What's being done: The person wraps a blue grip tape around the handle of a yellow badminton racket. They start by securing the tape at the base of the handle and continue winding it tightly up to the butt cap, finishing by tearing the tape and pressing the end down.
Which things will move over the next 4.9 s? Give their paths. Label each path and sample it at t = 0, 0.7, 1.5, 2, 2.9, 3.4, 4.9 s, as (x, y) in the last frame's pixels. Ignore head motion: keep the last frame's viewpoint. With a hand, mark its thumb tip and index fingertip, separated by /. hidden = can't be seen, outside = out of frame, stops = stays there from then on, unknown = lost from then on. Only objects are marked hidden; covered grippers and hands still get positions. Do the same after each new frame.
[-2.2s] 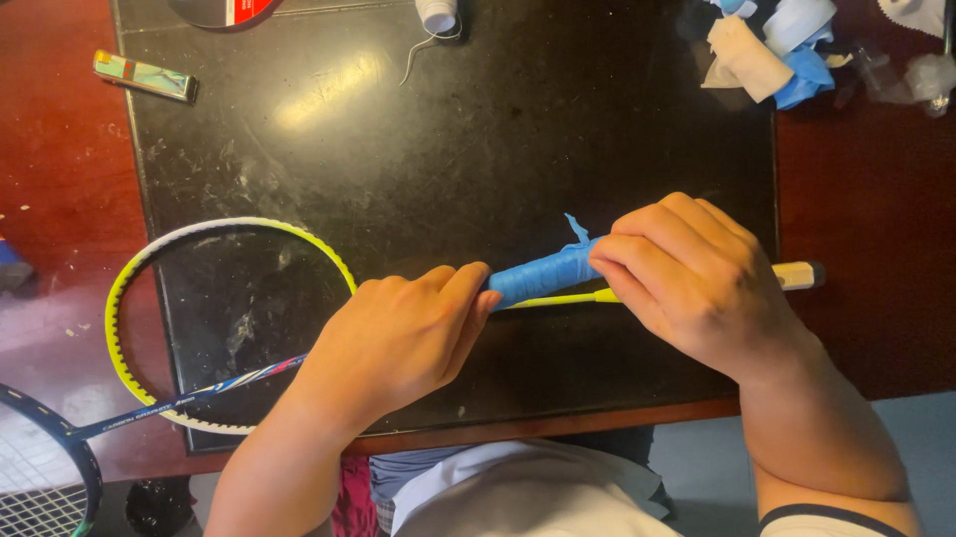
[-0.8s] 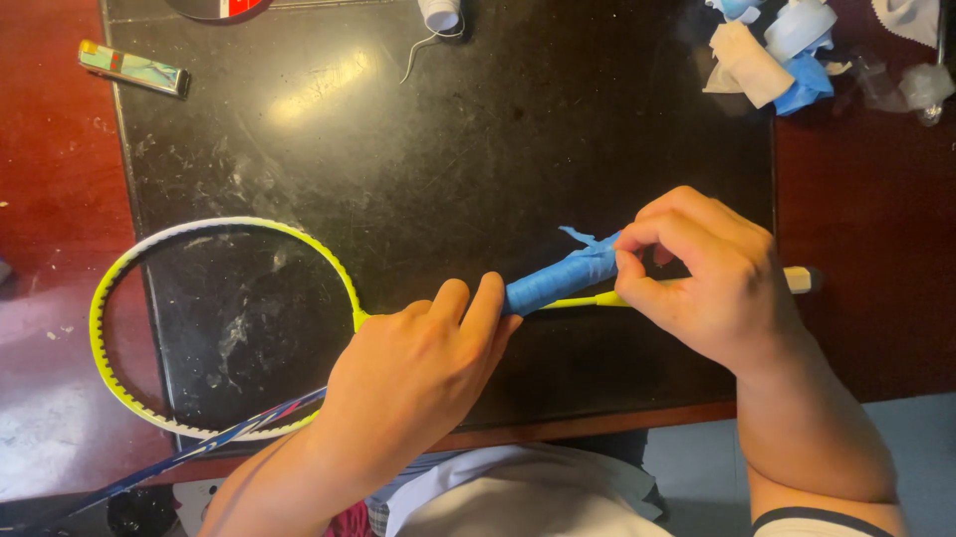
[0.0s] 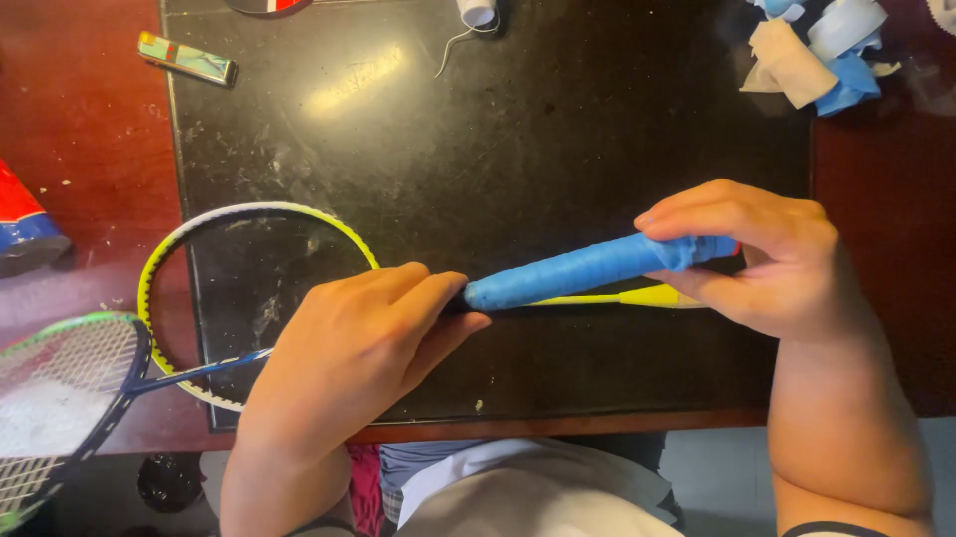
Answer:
dark blue badminton racket with blue-wrapped handle: (500, 289) (527, 283) (549, 282) (551, 278) (545, 289) (536, 292) (524, 317)
blue grip tape: (675, 254) (674, 247) (686, 234) (697, 220) (743, 249) (721, 254) (663, 314)
left hand: (479, 327)/(442, 308) (506, 320)/(480, 290) (539, 314)/(518, 278) (537, 307)/(519, 265) (509, 320)/(504, 269) (492, 327)/(486, 284) (490, 341)/(474, 307)
right hand: (651, 277)/(657, 230) (662, 257)/(686, 242) (565, 295)/(575, 280) (585, 296)/(595, 274) (718, 297)/(729, 197) (731, 279)/(746, 230) (680, 310)/(688, 280)

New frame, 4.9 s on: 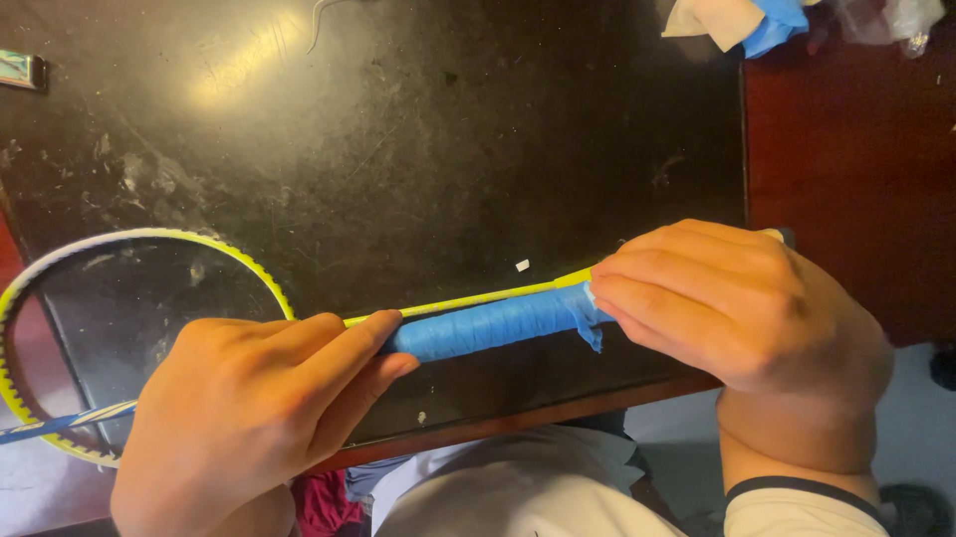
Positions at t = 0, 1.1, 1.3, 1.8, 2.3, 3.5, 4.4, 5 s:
dark blue badminton racket with blue-wrapped handle: (433, 337) (434, 336) (433, 336) (428, 341) (432, 340) (445, 359) (377, 321) (395, 381)
blue grip tape: (586, 315) (601, 295) (601, 289) (587, 272) (555, 261) (582, 307) (571, 313) (553, 259)
left hand: (401, 367)/(379, 330) (408, 372)/(388, 308) (407, 372)/(387, 310) (413, 375)/(381, 334) (419, 375)/(372, 351) (418, 406)/(403, 343) (356, 368)/(331, 294) (362, 423)/(344, 348)
right hand: (604, 305)/(607, 276) (608, 319)/(599, 260) (627, 289)/(606, 262) (605, 300)/(614, 287) (599, 293)/(603, 285) (598, 300)/(584, 293) (575, 348)/(562, 334) (566, 277)/(547, 259)

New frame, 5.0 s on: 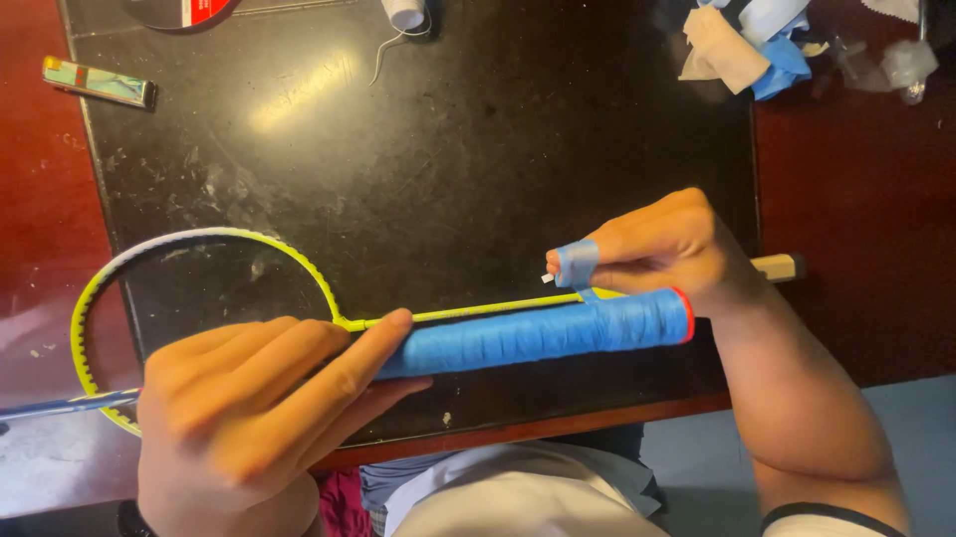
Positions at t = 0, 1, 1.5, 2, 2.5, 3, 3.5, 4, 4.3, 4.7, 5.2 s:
dark blue badminton racket with blue-wrapped handle: (433, 351) (457, 353) (445, 292) (413, 297) (451, 313) (423, 271) (464, 313) (431, 267) (464, 313) (436, 287) (470, 306)
blue grip tape: (575, 265) (575, 279) (626, 323) (585, 288) (647, 262) (593, 278) (622, 230) (606, 294) (647, 257) (603, 284) (651, 236)
left hand: (401, 389)/(393, 315) (418, 380)/(424, 318) (410, 320)/(403, 268) (389, 325)/(367, 272) (411, 336)/(419, 285) (387, 303)/(374, 251) (425, 334)/(431, 283) (399, 292)/(385, 246) (424, 337)/(429, 283) (402, 314)/(393, 260) (434, 331)/(437, 275)
right hand: (587, 283)/(569, 265) (577, 292)/(570, 275) (609, 341)/(615, 325) (594, 299)/(591, 282) (624, 281)/(636, 259) (591, 302)/(591, 287) (615, 243)/(610, 226) (608, 314)/(598, 304) (627, 266)/(627, 252) (609, 303)/(596, 285) (655, 246)/(635, 229)

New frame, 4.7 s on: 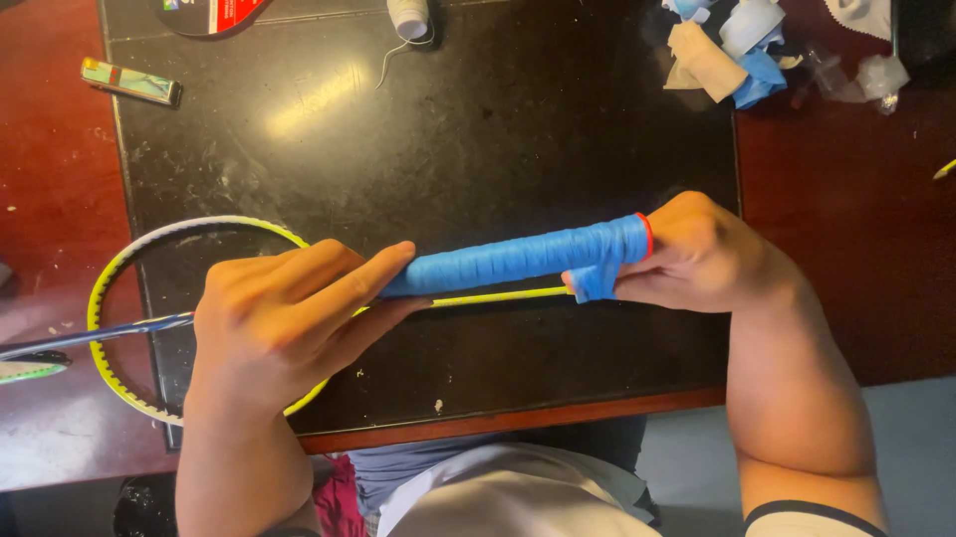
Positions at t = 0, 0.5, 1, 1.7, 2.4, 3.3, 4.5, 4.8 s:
dark blue badminton racket with blue-wrapped handle: (439, 273) (470, 292) (436, 272) (465, 307) (445, 274) (442, 273) (466, 300) (437, 283)
blue grip tape: (595, 282) (638, 235) (598, 275) (612, 245) (625, 283) (640, 271) (624, 240) (602, 228)
left hand: (408, 298)/(401, 245) (436, 315)/(441, 262) (402, 294)/(397, 245) (422, 328)/(432, 275) (407, 300)/(409, 250) (405, 302)/(405, 248) (419, 324)/(438, 273) (398, 305)/(398, 257)
right hand: (601, 300)/(588, 282) (642, 246)/(622, 228) (622, 294)/(604, 271) (627, 260)/(602, 241) (623, 308)/(609, 286) (636, 297)/(623, 270) (643, 254)/(616, 243) (623, 259)/(600, 250)

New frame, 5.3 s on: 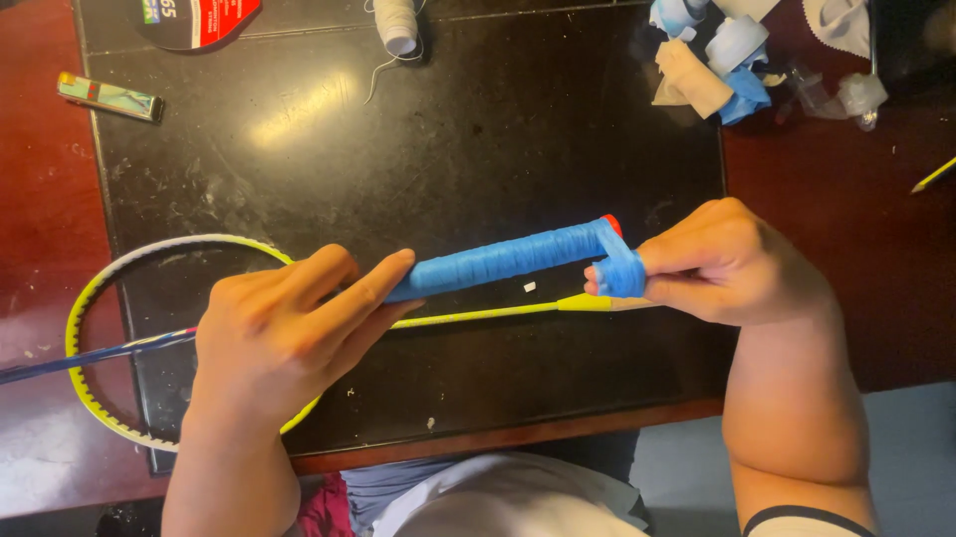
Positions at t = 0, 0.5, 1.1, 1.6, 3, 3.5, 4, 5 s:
dark blue badminton racket with blue-wrapped handle: (436, 276) (461, 308) (429, 268) (456, 291) (460, 284) (453, 278) (450, 278) (399, 301)
blue grip tape: (620, 273) (627, 240) (601, 262) (644, 250) (609, 218) (620, 211) (600, 213) (553, 209)
left hand: (397, 303)/(401, 253) (415, 334)/(433, 282) (390, 301)/(393, 246) (414, 321)/(426, 271) (417, 312)/(435, 262) (416, 305)/(425, 257) (419, 304)/(422, 257) (545, 232)/(529, 232)
right hand: (628, 297)/(613, 281) (641, 251)/(616, 241) (623, 282)/(594, 271) (667, 264)/(633, 251) (633, 233)/(598, 229) (631, 229)/(610, 221) (612, 232)/(589, 219) (568, 255)/(542, 208)

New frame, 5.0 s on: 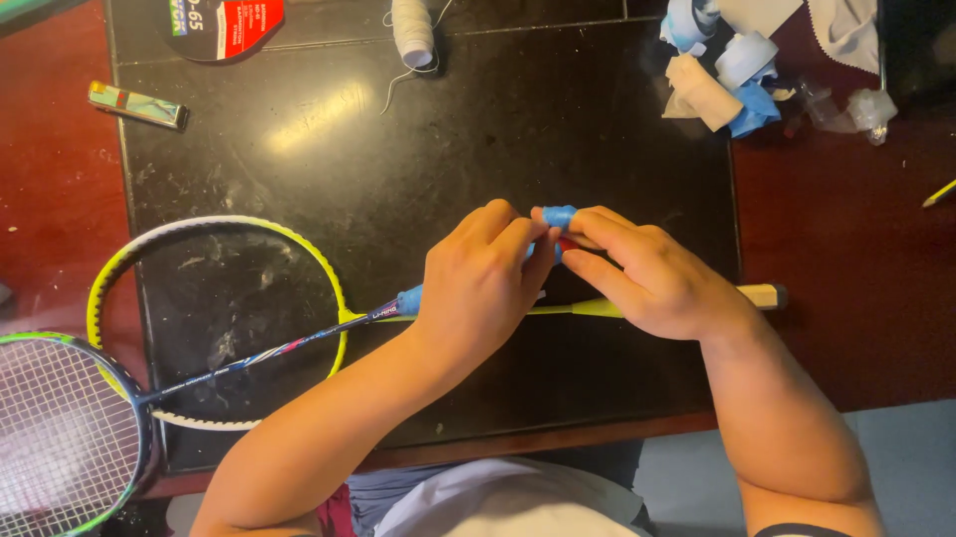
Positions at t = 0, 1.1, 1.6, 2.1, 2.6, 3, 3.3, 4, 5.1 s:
dark blue badminton racket with blue-wrapped handle: (409, 301) (415, 294) (415, 294) (415, 294) (387, 310) (442, 291) (440, 310) (484, 250) (462, 270)
blue grip tape: (559, 216) (574, 207) (570, 198) (569, 199) (572, 195) (577, 190) (572, 201) (631, 218) (596, 210)
left hand: (550, 238)/(535, 238) (565, 228)/(549, 224) (562, 215)/(549, 217) (561, 208)/(558, 206) (538, 264)/(524, 193) (419, 321)/(411, 294) (401, 342)/(408, 300) (454, 280)/(461, 213) (414, 293)/(434, 235)
right hand: (573, 260)/(548, 215) (600, 255)/(564, 217) (581, 220)/(572, 200) (581, 229)/(572, 198) (593, 203)/(596, 191) (603, 196)/(603, 187) (594, 216)/(593, 205) (658, 234)/(663, 215) (625, 226)/(623, 207)

